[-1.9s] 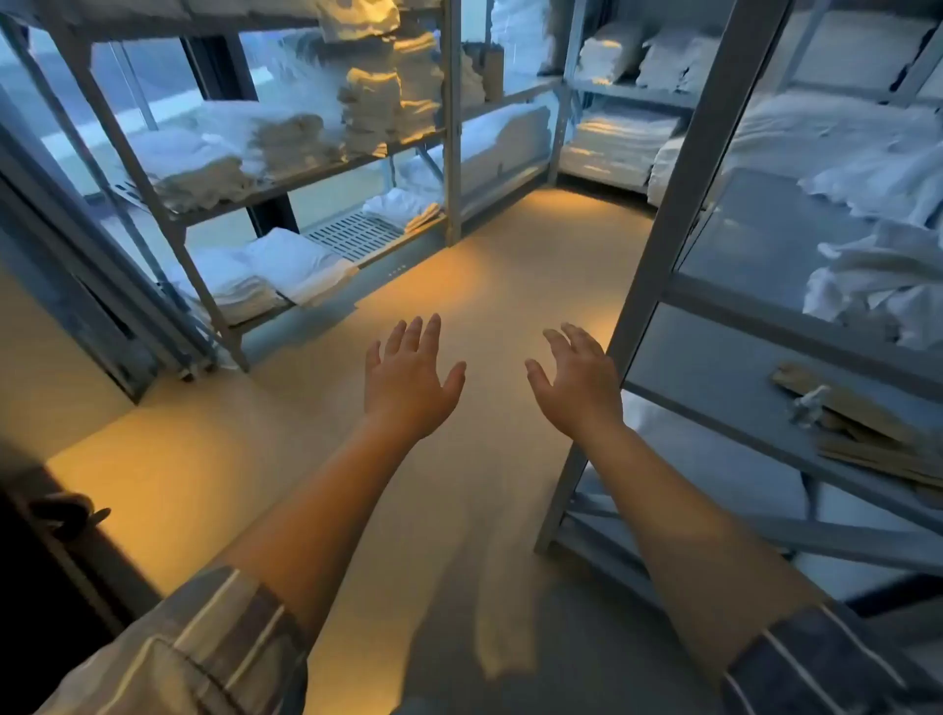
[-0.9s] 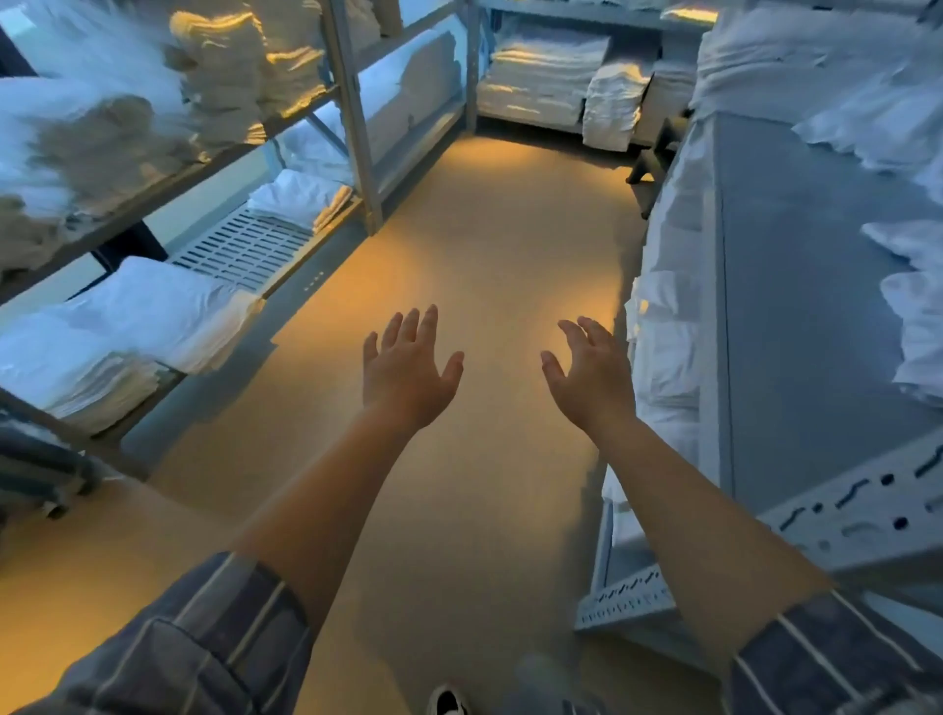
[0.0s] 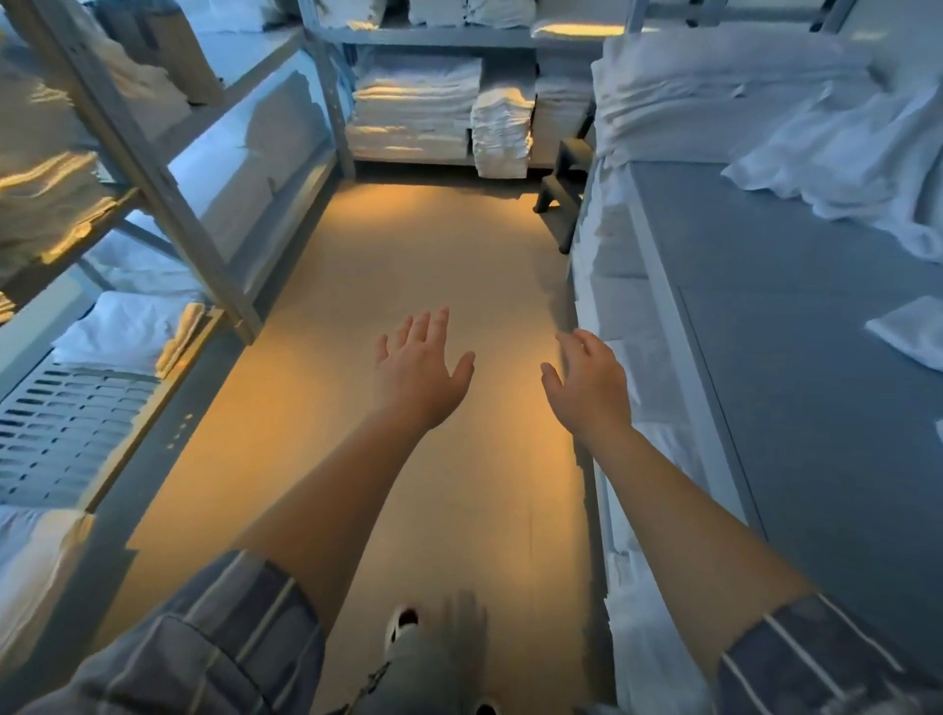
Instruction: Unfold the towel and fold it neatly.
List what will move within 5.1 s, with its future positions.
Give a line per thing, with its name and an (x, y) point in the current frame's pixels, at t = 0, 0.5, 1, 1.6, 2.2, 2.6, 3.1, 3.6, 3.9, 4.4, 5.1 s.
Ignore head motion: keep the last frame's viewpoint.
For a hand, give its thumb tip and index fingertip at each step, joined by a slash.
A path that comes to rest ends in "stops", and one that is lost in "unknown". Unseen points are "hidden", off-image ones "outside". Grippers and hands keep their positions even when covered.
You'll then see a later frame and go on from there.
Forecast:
white hand towel: (858, 168) (858, 168) (858, 168) (858, 168) (858, 168) (858, 168) (858, 168) (858, 168) (824, 174) (800, 192) (731, 203)
left hand: (466, 348)/(438, 301) (488, 184)/(476, 158) (576, 133)/(575, 113) (699, 121)/(713, 102) (739, 114)/(768, 97) (740, 117)/(768, 100) (748, 154)/(769, 132) (755, 154)/(761, 154) (768, 120)/(778, 118) (762, 129)/(768, 125) (730, 86)/(732, 111)
right hand: (548, 360)/(561, 334) (544, 222)/(558, 209) (614, 168)/(633, 161) (710, 163)/(735, 160) (743, 150)/(772, 149) (751, 146)/(781, 145) (767, 175)/(798, 170) (772, 169)/(804, 154) (805, 134)/(816, 132) (811, 108)/(817, 111) (759, 135)/(759, 144)

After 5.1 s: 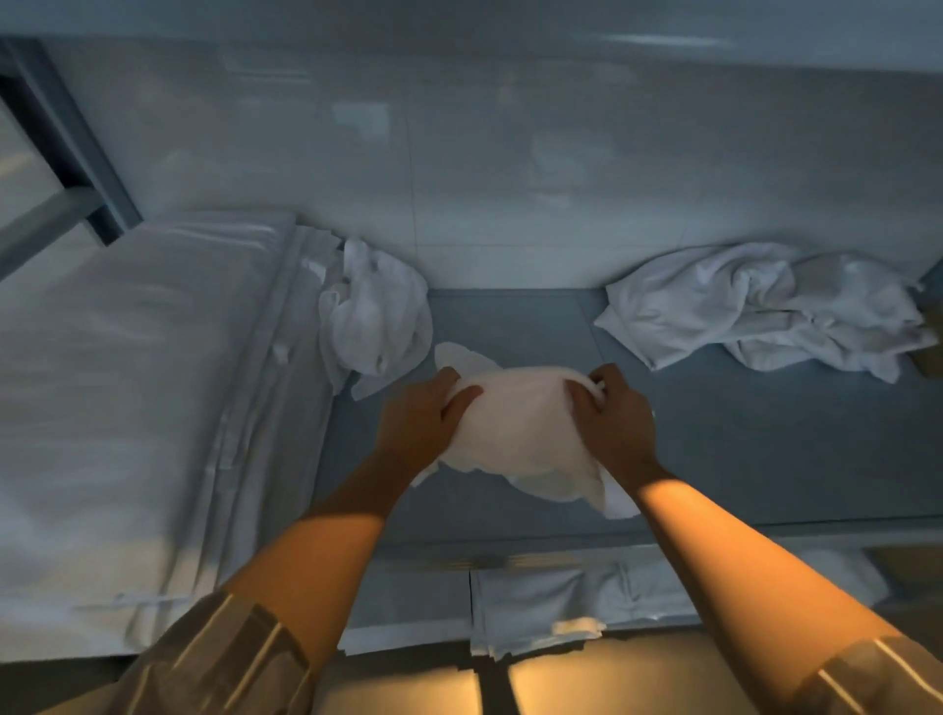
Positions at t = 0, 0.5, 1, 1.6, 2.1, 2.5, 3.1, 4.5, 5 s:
white hand towel: (519, 427) (553, 467) (604, 560) (621, 595) (610, 569) (606, 514) (598, 544) (567, 537) (585, 544)
left hand: (472, 385)/(454, 390) (526, 414)/(509, 410) (697, 409)/(702, 463) (758, 552)/(672, 483) (620, 535)/(649, 505) (500, 529)/(542, 493) (616, 477)/(647, 459) (554, 419)/(545, 437) (643, 389)/(641, 451)
right hand: (573, 383)/(588, 388) (619, 430)/(630, 429) (702, 511)/(705, 464) (655, 508)/(676, 520) (677, 498)/(708, 504) (790, 412)/(819, 436) (733, 446)/(711, 448) (735, 423)/(725, 421) (716, 468)/(757, 491)

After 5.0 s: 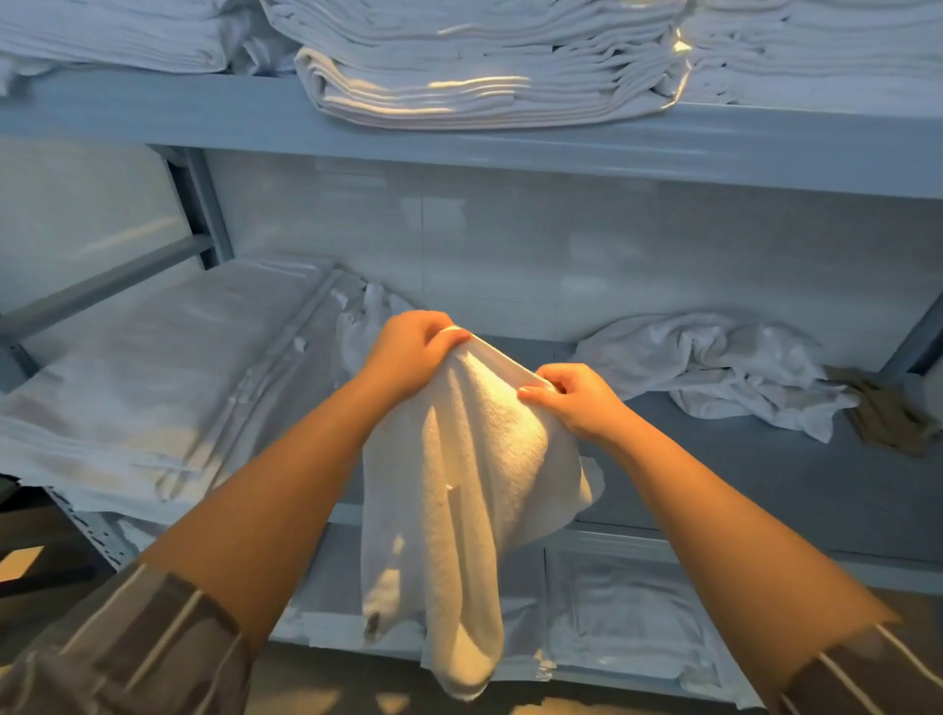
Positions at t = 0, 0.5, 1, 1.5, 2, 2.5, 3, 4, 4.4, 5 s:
white hand towel: (469, 479) (473, 475) (468, 508) (454, 505) (474, 527) (469, 511) (477, 500) (446, 490) (411, 467) (385, 457)
left hand: (460, 327)/(449, 357) (479, 393)/(478, 356) (451, 348)/(443, 368) (445, 368)/(443, 348) (460, 377)/(463, 361) (481, 348)/(488, 360) (490, 348)/(488, 351) (405, 301)/(416, 298) (280, 251)/(296, 237) (198, 292)/(210, 280)
right hand: (516, 391)/(537, 405) (473, 357)/(501, 382) (519, 436)/(544, 450) (517, 397)/(513, 398) (484, 389)/(478, 387) (502, 373)/(497, 369) (484, 352)/(486, 359) (533, 435)/(526, 442) (579, 482)/(567, 486) (581, 456)/(582, 473)

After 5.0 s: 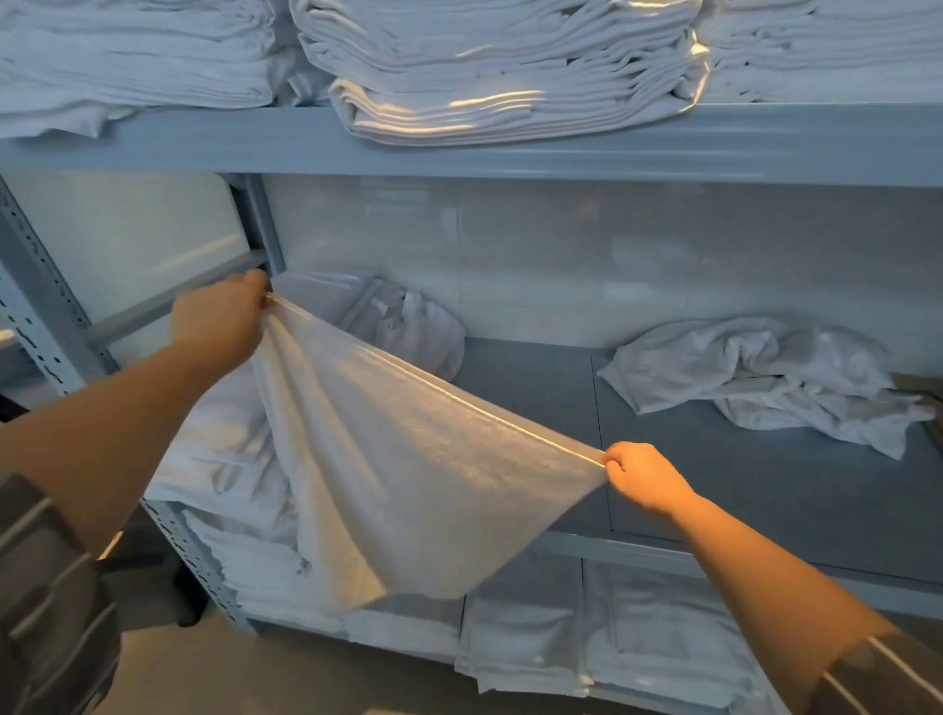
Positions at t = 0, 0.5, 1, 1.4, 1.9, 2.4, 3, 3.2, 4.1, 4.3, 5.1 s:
white hand towel: (413, 457) (458, 451) (479, 478) (474, 456) (522, 465) (516, 455) stops
left hand: (248, 302)/(258, 290) (290, 315)/(296, 318) (331, 376)/(339, 373) (350, 364)/(352, 363) (425, 384)/(428, 386) (514, 440)/(504, 418) (496, 428)/(485, 404) (495, 416)/(484, 394) (480, 412)/(479, 412) (503, 443)/(497, 430) (431, 459)/(419, 434)
right hand: (611, 463)/(612, 480) (681, 395)/(680, 372) (713, 406)/(706, 397) (671, 418)/(688, 402) (660, 407)/(663, 404) (562, 443)/(573, 423) (561, 437)/(578, 418) (557, 424)/(574, 407) (541, 431)/(552, 412) (544, 429)/(553, 413) (477, 453)/(486, 435)

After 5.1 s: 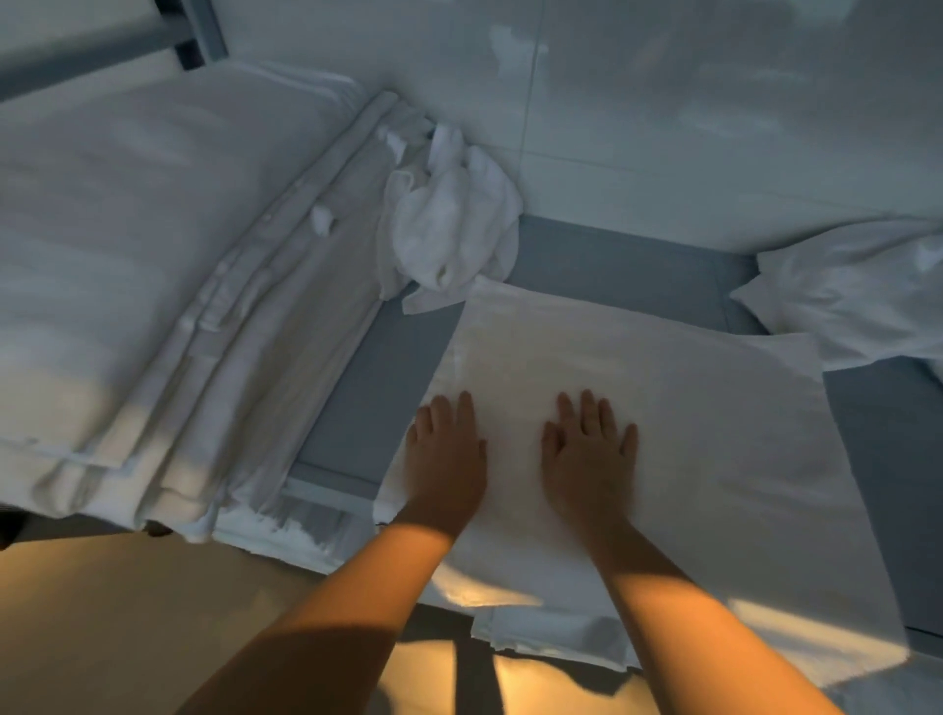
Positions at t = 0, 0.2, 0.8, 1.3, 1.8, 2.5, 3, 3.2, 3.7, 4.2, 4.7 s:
white hand towel: (641, 464) (639, 464) (638, 463) (641, 460) (636, 443) (633, 431) (665, 474) stops
left hand: (479, 432)/(460, 386) (468, 450)/(460, 423) (469, 463)/(464, 401) (495, 397)/(464, 382) (495, 355)/(485, 331) (496, 316)/(499, 304) (565, 350)/(554, 319) (571, 356)/(556, 318) (645, 393)/(628, 346) (621, 330)/(601, 297) (682, 423)/(673, 382)
right hand: (554, 425)/(568, 392) (553, 428)/(567, 394) (554, 427)/(568, 393) (553, 424)/(568, 390) (543, 385)/(556, 357) (545, 386)/(557, 369) (573, 383)/(571, 352) (685, 374)/(707, 347) (782, 436)/(822, 413) (820, 399)/(848, 384) (690, 427)/(705, 392)

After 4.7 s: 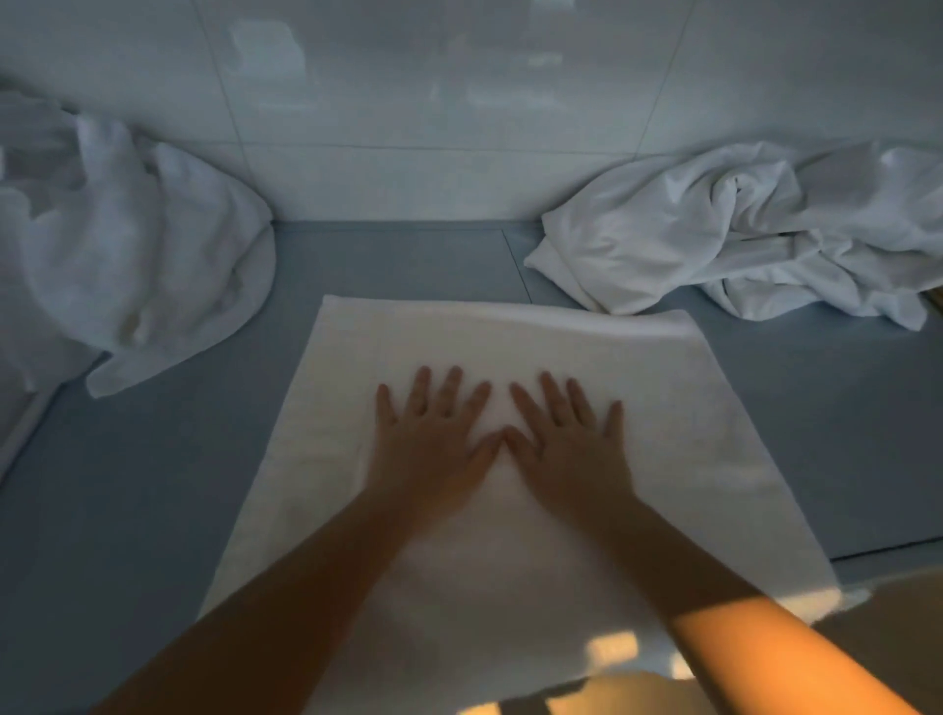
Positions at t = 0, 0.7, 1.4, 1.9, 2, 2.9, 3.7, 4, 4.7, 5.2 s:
white hand towel: (513, 479) (513, 479) (449, 478) (453, 441) (454, 440) (443, 458) (435, 481) (438, 511) (444, 546) (461, 667)
left hand: (497, 428)/(482, 379) (307, 451)/(291, 398) (370, 530)/(346, 453) (382, 419)/(354, 367) (377, 419)/(353, 365) (325, 714)/(333, 578) outside/(253, 633) outside outside outside
right hand: (508, 428)/(517, 380) (544, 447)/(563, 398) (508, 500)/(521, 438) (401, 461)/(415, 403) (433, 474)/(448, 414) (595, 635)/(545, 546) (647, 681)/(577, 588) (745, 714)/(622, 588) outside/(783, 656) outside

